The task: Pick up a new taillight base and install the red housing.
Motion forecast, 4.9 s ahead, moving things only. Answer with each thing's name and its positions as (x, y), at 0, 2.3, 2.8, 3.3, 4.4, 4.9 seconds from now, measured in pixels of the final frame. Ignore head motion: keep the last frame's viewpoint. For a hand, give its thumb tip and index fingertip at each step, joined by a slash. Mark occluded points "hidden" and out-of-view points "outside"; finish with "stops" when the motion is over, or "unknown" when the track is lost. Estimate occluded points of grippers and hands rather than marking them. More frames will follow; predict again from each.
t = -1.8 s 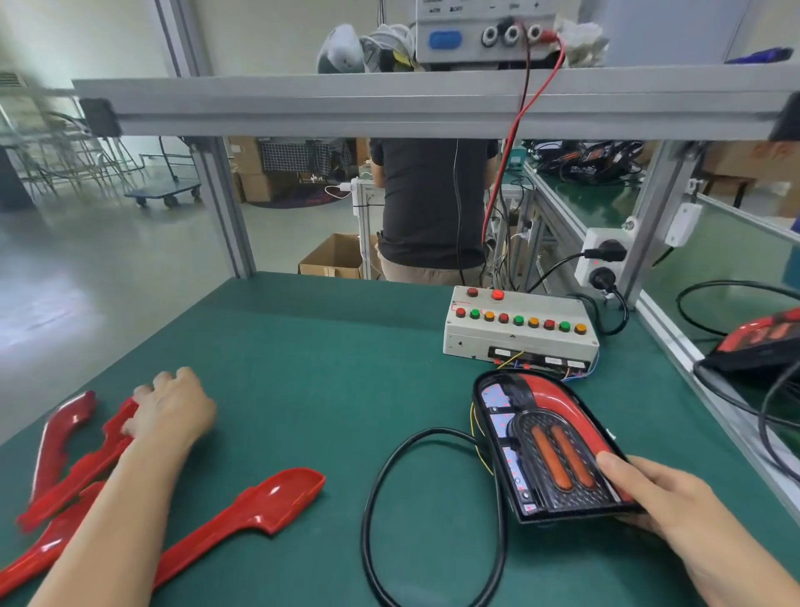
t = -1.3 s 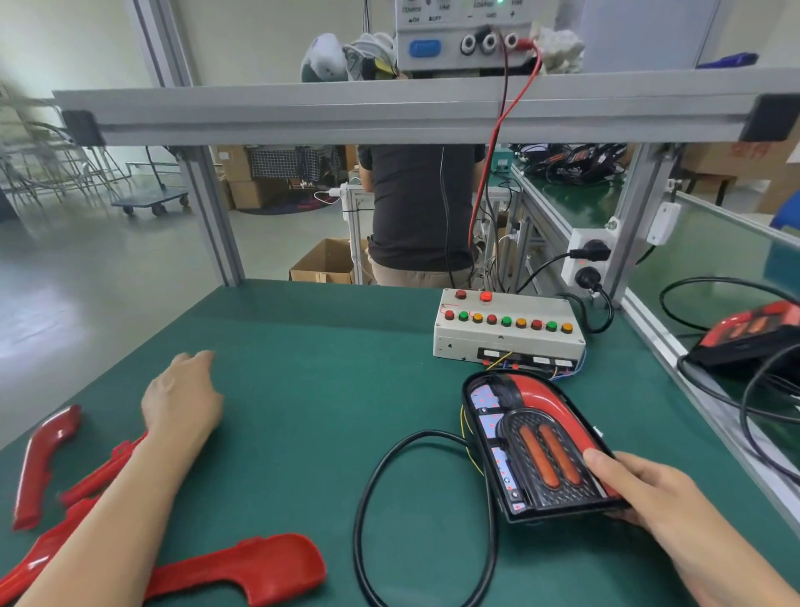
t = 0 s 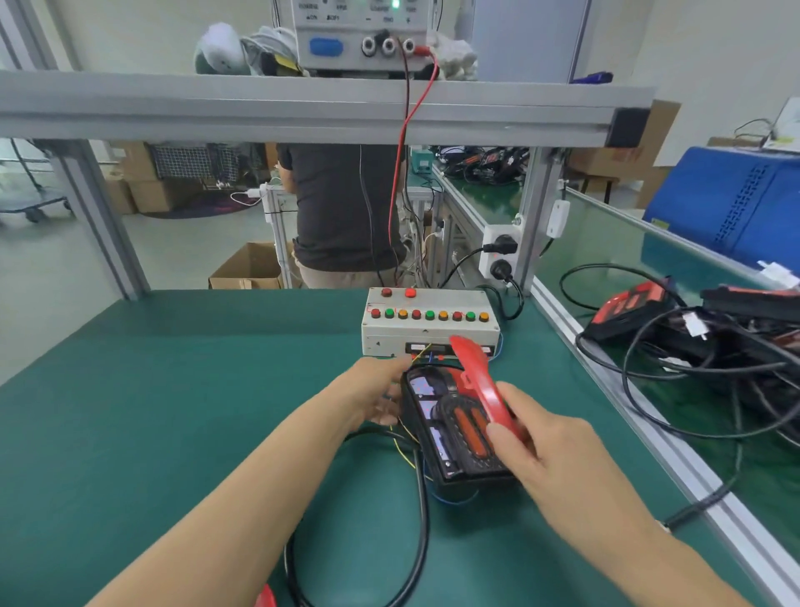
black and red taillight with cable: (460, 426) (504, 391) (496, 406) (495, 403) hidden hidden
red curved housing piece: (485, 386) (464, 396) (455, 408) (454, 406) hidden hidden
left hand: (414, 364)/(412, 383) (460, 357)/(443, 332) (453, 347)/(451, 340) (451, 348)/(449, 341) unknown
right hand: (488, 417)/(480, 409) (509, 427)/(505, 374) (487, 511)/(480, 428) (473, 511)/(480, 430) unknown

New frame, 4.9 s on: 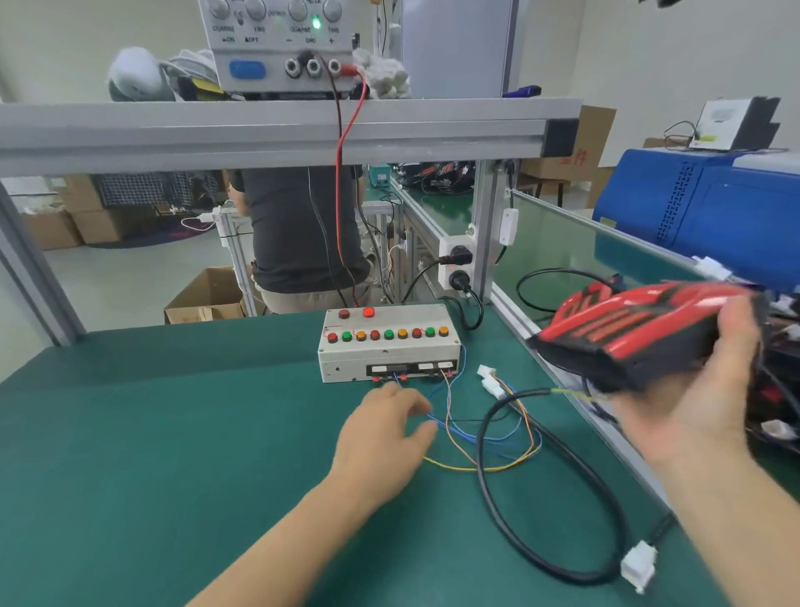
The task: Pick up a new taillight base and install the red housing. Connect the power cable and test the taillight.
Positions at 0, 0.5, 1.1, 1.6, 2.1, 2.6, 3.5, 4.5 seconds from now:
white connector with colored test wires: (489, 378) (418, 342) (316, 290) (351, 306) (387, 305) (334, 295) (410, 372) (344, 327)

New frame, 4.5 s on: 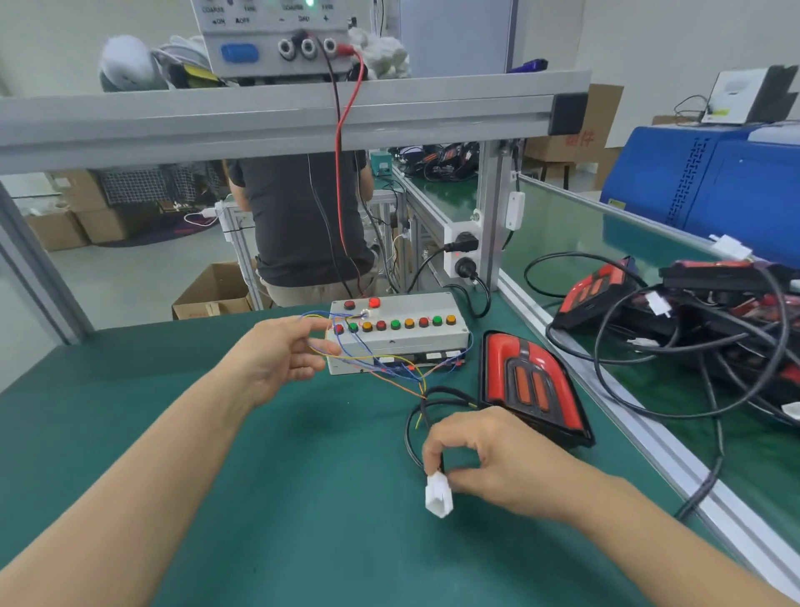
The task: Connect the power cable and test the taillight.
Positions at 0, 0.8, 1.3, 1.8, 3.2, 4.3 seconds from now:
black and red taillight with cable: (532, 388) (532, 388) (532, 388) (532, 388) (527, 371) (520, 383)
white connector with colored test wires: (350, 318) (382, 299) (364, 357) (342, 383) (357, 429) (360, 409)
left hand: (315, 322)/(332, 328) (371, 324)/(388, 316) (367, 368)/(358, 389) (351, 383)/(361, 395) (346, 430)/(378, 422) (315, 346)/(338, 313)
right hand: (435, 480)/(426, 481) (441, 365)/(405, 375) (397, 368)/(402, 363) (374, 388)/(377, 382) (540, 390)/(528, 377) (564, 366)/(517, 373)

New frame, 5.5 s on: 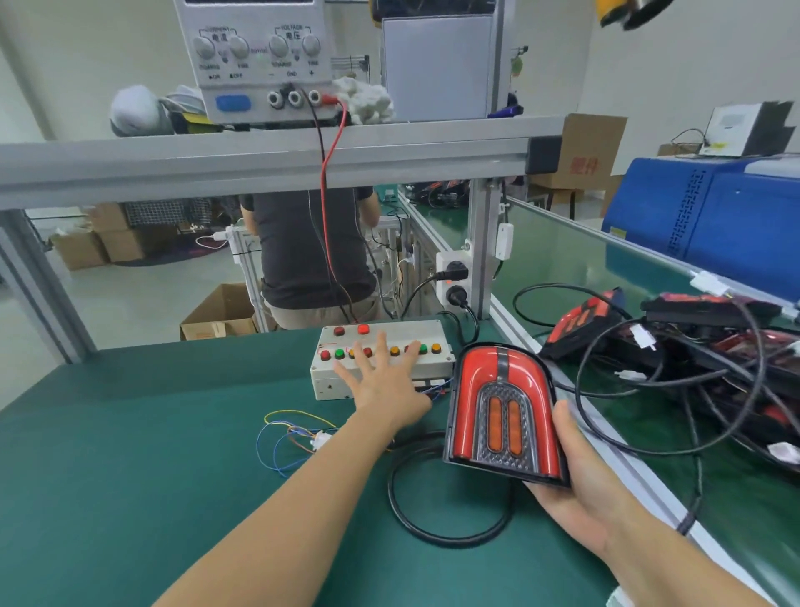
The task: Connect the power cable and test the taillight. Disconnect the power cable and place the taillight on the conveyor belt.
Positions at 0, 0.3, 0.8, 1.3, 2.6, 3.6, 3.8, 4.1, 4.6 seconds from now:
left hand: (417, 398)/(414, 339) (434, 394)/(422, 340) (424, 397)/(424, 341) (422, 394)/(423, 340) (410, 378)/(428, 339) (334, 439)/(343, 431) (330, 443)/(338, 438) (324, 429)/(339, 425) (310, 450)/(339, 430)
right hand: (557, 400)/(505, 409) (556, 398)/(504, 410) (560, 398)/(511, 402) (554, 398)/(505, 408) (553, 397)/(507, 403) (385, 433)/(392, 407) (345, 460)/(356, 423) (337, 458)/(353, 428) (344, 431)/(358, 426)

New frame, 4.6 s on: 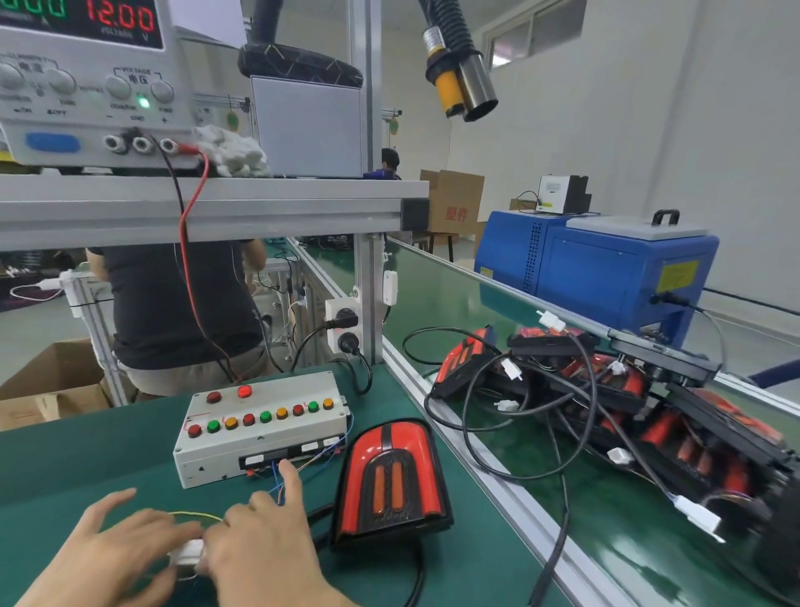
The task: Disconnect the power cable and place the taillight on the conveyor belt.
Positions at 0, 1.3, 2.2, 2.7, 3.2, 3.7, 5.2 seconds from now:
black and red taillight with cable: (391, 483) (388, 485) (370, 511) (373, 513) (388, 494) (392, 387) hidden
red curved housing piece: (356, 481) (346, 491) (323, 527) (326, 529) (342, 505) (345, 384) hidden
white connector with colored test wires: (185, 553) (172, 595) (160, 562) (105, 568) stops
left hand: (168, 562)/(210, 525) (213, 555)/(251, 534) (179, 540)/(194, 525) (150, 602)/(195, 570) (283, 501)/(284, 493) (332, 415)/(341, 409) unknown
right hand: (215, 527)/(236, 514) (411, 496)/(409, 510) (394, 512)/(397, 505) (398, 512)/(392, 513) (417, 494)/(403, 516) (432, 410)/(393, 409) unknown

